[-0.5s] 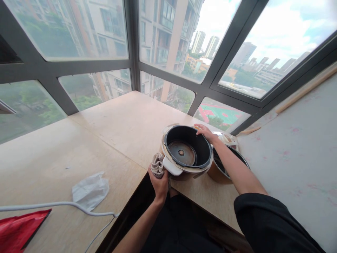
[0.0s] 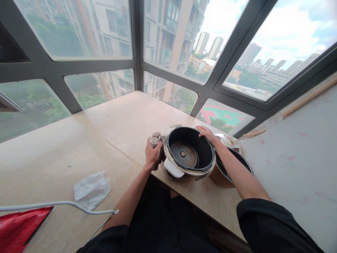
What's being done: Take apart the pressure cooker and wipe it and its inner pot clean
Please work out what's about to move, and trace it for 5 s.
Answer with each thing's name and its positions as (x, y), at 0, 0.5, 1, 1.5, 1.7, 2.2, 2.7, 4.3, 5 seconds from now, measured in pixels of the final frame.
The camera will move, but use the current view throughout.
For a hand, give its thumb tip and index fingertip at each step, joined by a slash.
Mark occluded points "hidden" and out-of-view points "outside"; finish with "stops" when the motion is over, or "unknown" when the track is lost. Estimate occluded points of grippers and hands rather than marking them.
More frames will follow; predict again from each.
pressure cooker body: (188, 154) (189, 154) (191, 155) (191, 154) (190, 154) (183, 147) (180, 145) (184, 142) (184, 142)
gray patterned cloth: (156, 145) (159, 138) (156, 157) (160, 162) (168, 167) (155, 142) (153, 126) (198, 181) (219, 200)
left hand: (160, 141)/(156, 138) (164, 137)/(161, 134) (161, 157)/(154, 151) (165, 163)/(153, 158) (175, 169)/(162, 163) (161, 144)/(149, 142) (158, 124)/(151, 123) (208, 184)/(199, 170) unknown
right hand: (199, 134)/(195, 128) (199, 134)/(196, 128) (200, 135)/(196, 128) (199, 134)/(197, 128) (199, 134)/(198, 129) (201, 134)/(204, 130) (203, 138)/(211, 139) (207, 176)/(201, 170) (218, 202)/(220, 189)

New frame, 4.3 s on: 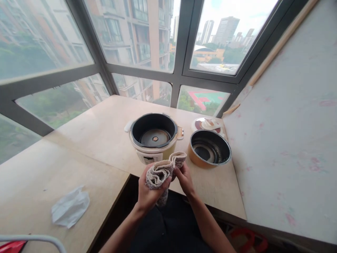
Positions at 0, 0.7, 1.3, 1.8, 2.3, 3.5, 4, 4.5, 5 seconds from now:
gold inner pot with black lining: (209, 149) (209, 149) (209, 149) (209, 149) (209, 148) (199, 162) (200, 161) (197, 161) (202, 162)
gray patterned cloth: (163, 174) (195, 185) (227, 196) (227, 179) (223, 181) (207, 195) (240, 199) (207, 162) (188, 163)
right hand: (173, 166)/(171, 161) (193, 188)/(196, 175) (230, 191)/(229, 186) (234, 176)/(233, 171) (219, 177)/(229, 173) (200, 194)/(219, 196) (234, 199)/(256, 197) (207, 157)/(211, 144) (187, 163)/(183, 146)

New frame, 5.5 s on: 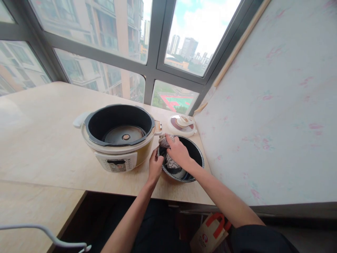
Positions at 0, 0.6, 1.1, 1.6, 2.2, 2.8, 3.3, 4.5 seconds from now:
gray patterned cloth: (168, 153) (199, 160) (191, 173) (172, 165) (184, 176) (188, 150) (172, 165) (172, 169)
left hand: (162, 156)/(162, 146) (162, 156)/(159, 143) (163, 156)/(161, 142) (162, 153)/(161, 144) (159, 157)/(158, 146) (162, 157)/(159, 143) (160, 155)/(160, 145) (157, 150)/(158, 144)
right hand: (170, 148)/(166, 134) (198, 152)/(197, 146) (185, 166)/(177, 162) (169, 154)/(166, 146) (180, 168)/(170, 155) (188, 147)/(183, 138) (168, 158)/(162, 149) (169, 161)/(160, 156)

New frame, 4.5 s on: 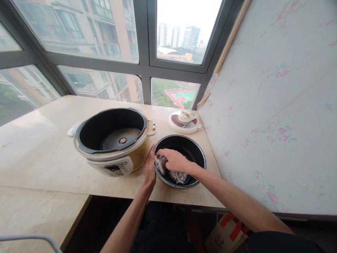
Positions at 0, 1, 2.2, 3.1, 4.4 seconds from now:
gray patterned cloth: (171, 170) (170, 170) (168, 171) (187, 166) (189, 153)
left hand: (152, 151)/(155, 145) (154, 152)/(156, 146) (154, 154)/(154, 148) (154, 154)/(154, 149) (160, 157)/(163, 141)
right hand: (167, 162)/(157, 158) (177, 169)/(163, 171) (172, 168)/(162, 167) (182, 172)/(181, 177) (189, 154)/(192, 157)

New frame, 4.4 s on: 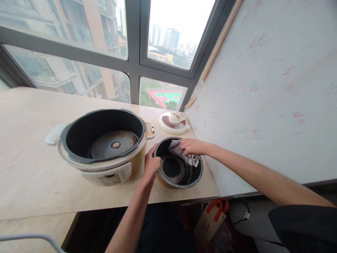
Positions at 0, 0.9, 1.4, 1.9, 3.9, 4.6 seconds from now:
gray patterned cloth: (184, 153) (170, 171) (180, 166) hidden (183, 167) (169, 169)
left hand: (159, 159)/(159, 143) (159, 159)/(159, 144) (159, 158)/(160, 146) (161, 150)/(161, 147) stops
right hand: (184, 154)/(187, 156) (168, 172)/(166, 173) (183, 159)/(184, 156) unknown

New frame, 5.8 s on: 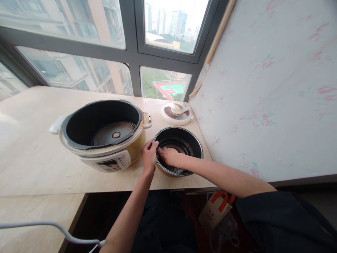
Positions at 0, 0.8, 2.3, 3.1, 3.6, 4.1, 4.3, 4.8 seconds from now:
gold inner pot with black lining: (178, 151) (178, 151) (176, 151) (186, 160) (184, 163) (183, 165) (180, 163) (177, 160)
gray patterned cloth: (176, 167) (188, 135) (201, 165) (215, 145) (221, 155) (223, 173) (219, 175) (202, 177)
left hand: (158, 142)/(157, 139) (158, 141)/(157, 140) (180, 153)/(182, 152) (171, 165)/(173, 166) (157, 163)/(162, 163) (187, 185)/(185, 174) (198, 177)/(193, 168) (175, 150)/(171, 169)
right hand: (162, 155)/(159, 151) (189, 129)/(192, 122) (197, 158)/(203, 141) (208, 137)/(200, 121) (206, 149)/(200, 136) (205, 166)/(204, 155) (204, 166)/(203, 157) (192, 165)/(194, 149)

